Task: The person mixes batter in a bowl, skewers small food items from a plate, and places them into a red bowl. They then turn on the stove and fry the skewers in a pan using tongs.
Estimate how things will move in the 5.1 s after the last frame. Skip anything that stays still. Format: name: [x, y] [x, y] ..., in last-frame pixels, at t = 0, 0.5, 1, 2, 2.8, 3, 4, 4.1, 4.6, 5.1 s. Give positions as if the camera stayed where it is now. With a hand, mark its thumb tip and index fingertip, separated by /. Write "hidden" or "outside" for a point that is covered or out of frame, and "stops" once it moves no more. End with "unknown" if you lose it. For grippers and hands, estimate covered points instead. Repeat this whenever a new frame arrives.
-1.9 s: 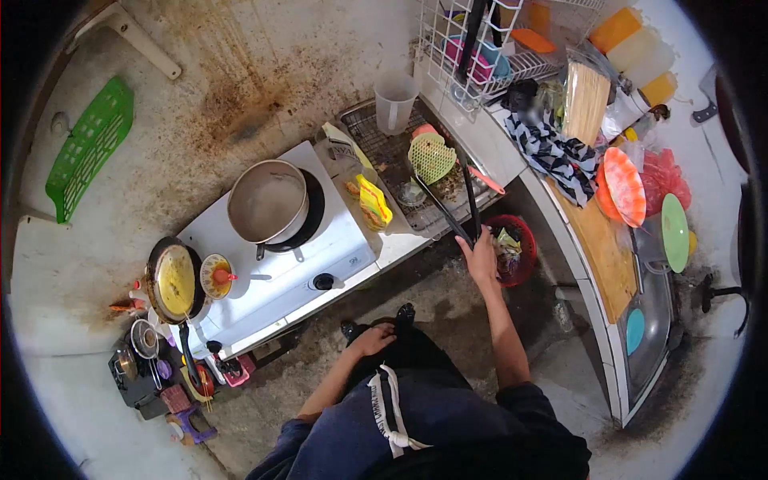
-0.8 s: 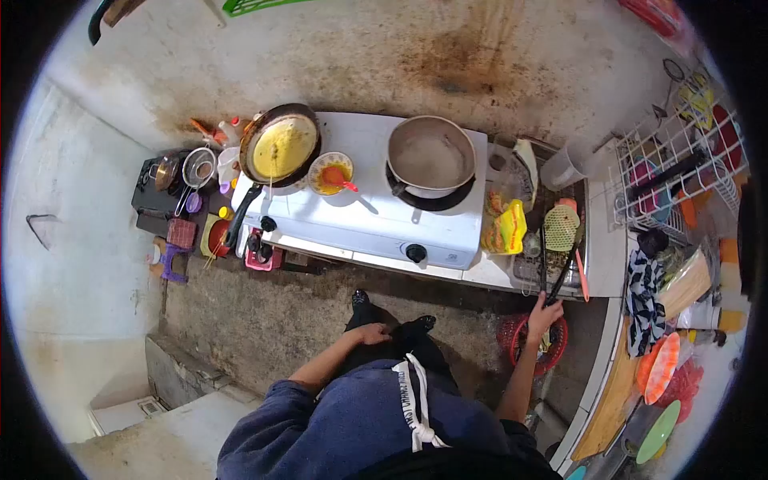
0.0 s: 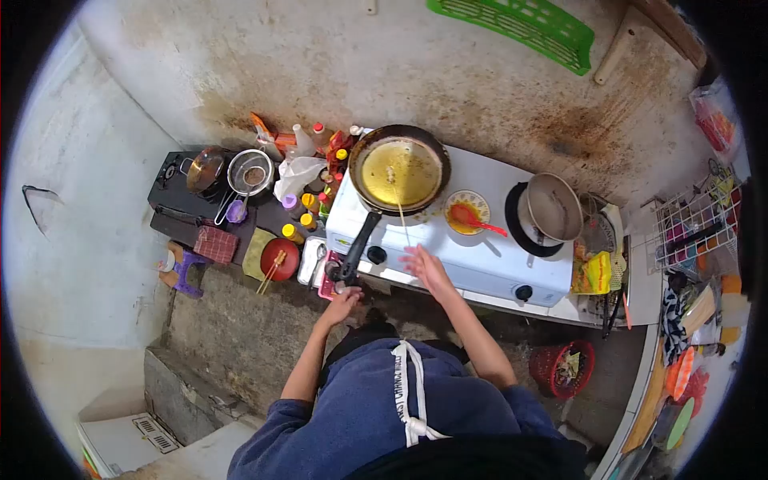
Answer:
frying pan with black handle: [400, 170] [400, 170] [398, 170] [395, 148] [399, 170] stops
bamboo skewer with food balls: [401, 205] [401, 199] [405, 201] [434, 166] [414, 203] [414, 203] [402, 202] [401, 202] [399, 203] [407, 198]
left hand: [359, 295]/[362, 290] [337, 260]/[335, 249] [361, 248]/[362, 257] [354, 234]/[355, 247] [369, 254]/[368, 261] [368, 254]/[369, 261] [363, 256]/[371, 260] stops
right hand: [420, 245]/[405, 249] [412, 230]/[404, 232] [430, 226]/[425, 225] [461, 199]/[458, 198] [435, 233]/[435, 231] [434, 235]/[435, 232] [427, 233]/[423, 227] [428, 233]/[423, 226] [423, 231]/[423, 224] [417, 233]/[421, 228]

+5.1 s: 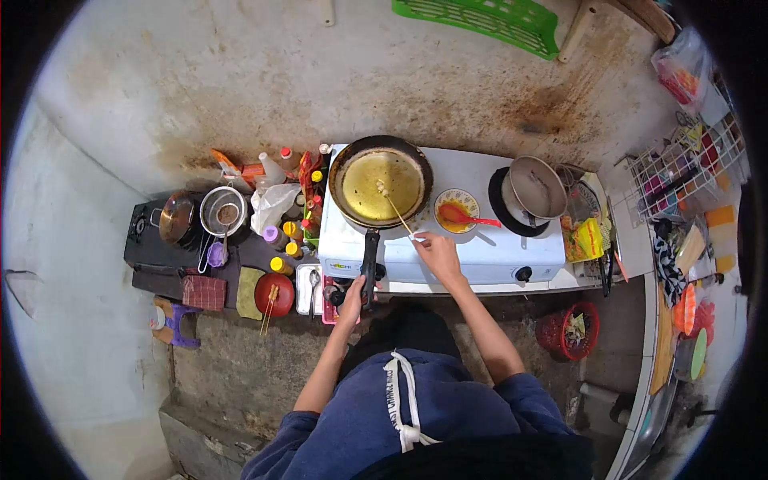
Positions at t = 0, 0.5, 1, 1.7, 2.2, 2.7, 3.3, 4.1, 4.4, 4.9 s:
bamboo skewer: hidden hidden hidden hidden hidden hidden hidden [700, 232] [698, 232] [731, 243]
left hand: [363, 276]/[375, 280] [395, 329]/[399, 332] [465, 354]/[455, 356] [554, 370]/[552, 367] [658, 341]/[657, 343] [690, 274]/[697, 261] [687, 276]/[699, 252] unknown
right hand: [416, 243]/[418, 237] [437, 306]/[436, 299] [486, 393]/[486, 388] [535, 413]/[529, 410] [670, 357]/[666, 347] [706, 256]/[708, 248] [705, 235]/[702, 232] [703, 230]/[701, 231] [708, 218]/[706, 221] unknown

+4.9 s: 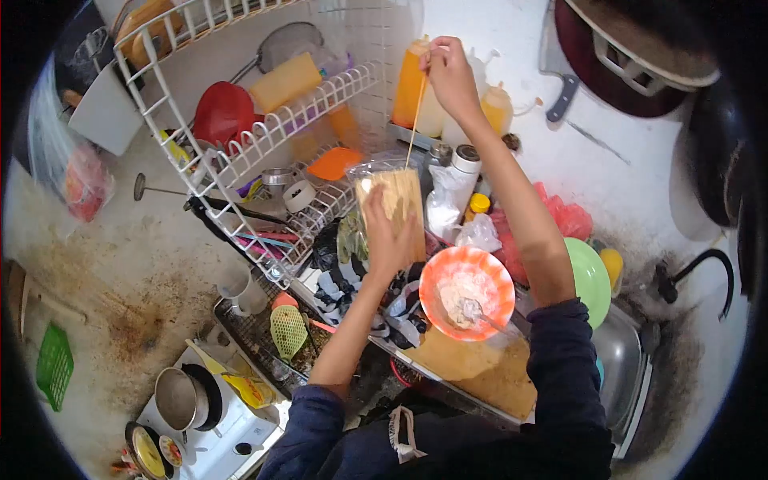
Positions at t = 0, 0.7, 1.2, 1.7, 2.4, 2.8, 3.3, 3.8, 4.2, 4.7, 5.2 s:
bamboo skewer: [416, 118] [616, 340] [602, 334] [594, 315] [576, 308] [575, 308] [573, 314] [573, 314] [573, 308] [577, 307] [604, 308]
small pale food ball: hidden [557, 281] [557, 281] [563, 278] [573, 261] [573, 263] [572, 272] [575, 278] [577, 290] [579, 307] [601, 303]
left hand: [416, 222]/[387, 187] [528, 371]/[532, 367] [559, 276]/[567, 270] [565, 282]/[566, 274] [579, 271]/[579, 257] [578, 270]/[578, 259] [573, 278]/[574, 273] [576, 283]/[576, 279] [580, 297]/[580, 290] [581, 315]/[580, 308] [576, 295]/[584, 275]
right hand: [432, 49]/[434, 49] [570, 368]/[555, 364] [600, 362]/[592, 357] [600, 345]/[591, 342] [583, 344]/[589, 325] [581, 344]/[586, 324] [578, 350]/[580, 332] [577, 349]/[577, 334] [577, 348]/[576, 332] [580, 346]/[579, 329] [599, 343]/[598, 329]

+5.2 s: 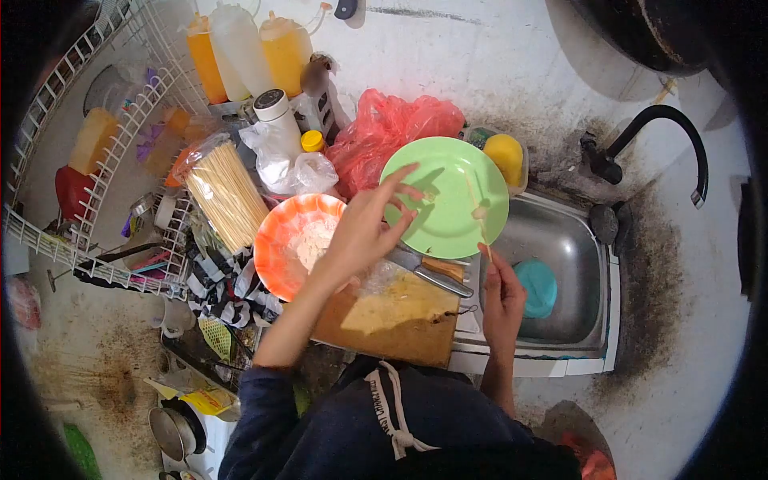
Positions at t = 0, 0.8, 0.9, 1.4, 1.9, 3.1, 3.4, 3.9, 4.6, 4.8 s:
bamboo skewer: [482, 218] [454, 231] [445, 231] [440, 230] [442, 233] [468, 220] [469, 220] [450, 218] [444, 214] [443, 213]
small pale food ball: [480, 212] [453, 225] [444, 228] [437, 225] [439, 227] [468, 218] [469, 218] [450, 218] [445, 214] [443, 215]
small pale food ball: [425, 198] [408, 170] [404, 168] [409, 178] [422, 192] [458, 198] [459, 199] [437, 199] [432, 194] [430, 194]
small pale food ball: [432, 198] [432, 198] [432, 198] [432, 198] hidden [427, 197] [423, 191] [421, 147] [414, 152] [418, 157]
left hand: [415, 216]/[419, 186] [410, 183]/[409, 171] [406, 179]/[406, 166] [405, 185]/[404, 171] [412, 199]/[412, 186] [425, 201]/[427, 189] [423, 196]/[422, 191] [414, 154]/[426, 147] [404, 158]/[417, 147] [409, 163]/[421, 154]
right hand: [489, 270]/[481, 251] [476, 275]/[467, 258] [471, 277]/[462, 259] [465, 277]/[456, 257] [463, 279]/[454, 260] [483, 273]/[476, 255] [485, 270]/[477, 253] [473, 269]/[465, 252] [467, 270]/[457, 251] [465, 270]/[455, 250]

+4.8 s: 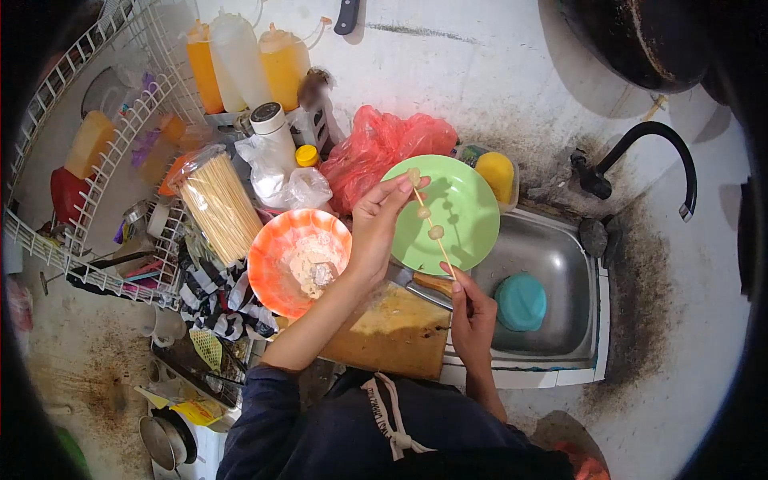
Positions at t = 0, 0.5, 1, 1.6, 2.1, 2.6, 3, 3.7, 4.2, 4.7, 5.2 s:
bamboo skewer: [436, 232] [421, 240] [421, 242] [422, 243] [422, 244] [421, 245] [418, 249] [421, 250] [424, 253] [422, 259] [420, 263]
small pale food ball: [436, 233] [421, 238] [421, 241] [422, 242] [422, 243] [421, 242] [418, 248] [421, 246] [420, 244] [418, 251] [415, 255]
small pale food ball: [424, 212] [410, 218] [411, 220] [410, 221] [411, 223] [410, 222] [407, 227] [410, 227] [413, 229] [409, 238] [409, 241]
small pale food ball: [413, 176] [399, 183] [396, 185] [400, 194] [403, 198] [401, 199] [399, 204] [402, 205] [407, 206] [402, 218] [402, 222]
left hand: [404, 184]/[416, 174] [388, 190]/[397, 183] [392, 190]/[392, 197] [396, 202]/[397, 205] [396, 203]/[394, 212] [391, 207]/[401, 202] [387, 228]/[401, 212] [421, 255]/[403, 220] [424, 252]/[391, 207] [412, 254]/[393, 212] [408, 249]/[390, 210]
right hand: [457, 286]/[447, 268] [443, 290]/[433, 269] [442, 292]/[433, 273] [443, 295]/[436, 273] [443, 295]/[436, 271] [441, 296]/[431, 275] [439, 298]/[429, 278] [440, 299]/[430, 279] [442, 301]/[430, 283] [443, 306]/[432, 288] [440, 309]/[430, 290]

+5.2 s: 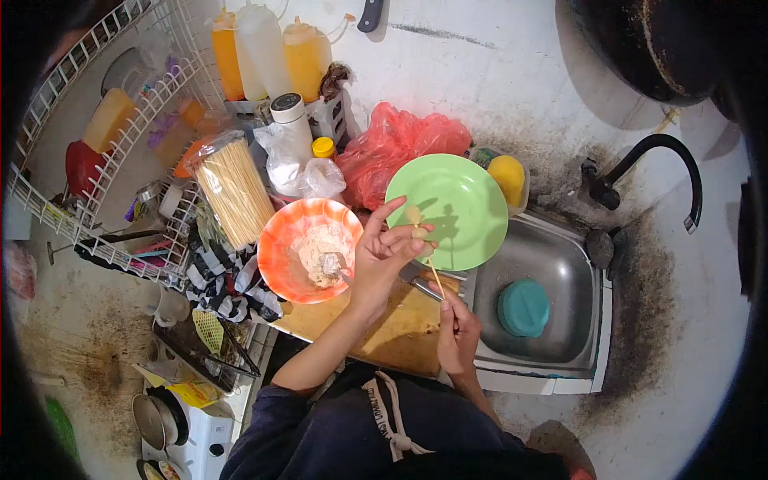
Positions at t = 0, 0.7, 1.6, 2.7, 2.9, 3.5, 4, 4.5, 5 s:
bamboo skewer: [428, 256] [430, 259] [433, 259] [237, 440] outside outside outside stops
small pale food ball: [424, 246] [425, 249] [429, 248] [247, 417] [219, 470] outside outside hidden hidden
small pale food ball: [419, 233] [419, 233] [426, 236] [239, 411] [211, 465] outside outside hidden hidden
small pale food ball: [413, 215] [414, 219] [422, 217] [225, 403] [199, 458] outside [153, 479] hidden hidden
left hand: [418, 238]/[403, 201] [423, 242]/[402, 200] [425, 258]/[392, 194] [266, 464]/[266, 453] outside outside outside outside outside
right hand: [445, 302]/[436, 282] [444, 304]/[435, 285] [444, 305]/[434, 289] [298, 453]/[296, 446] outside outside outside outside outside

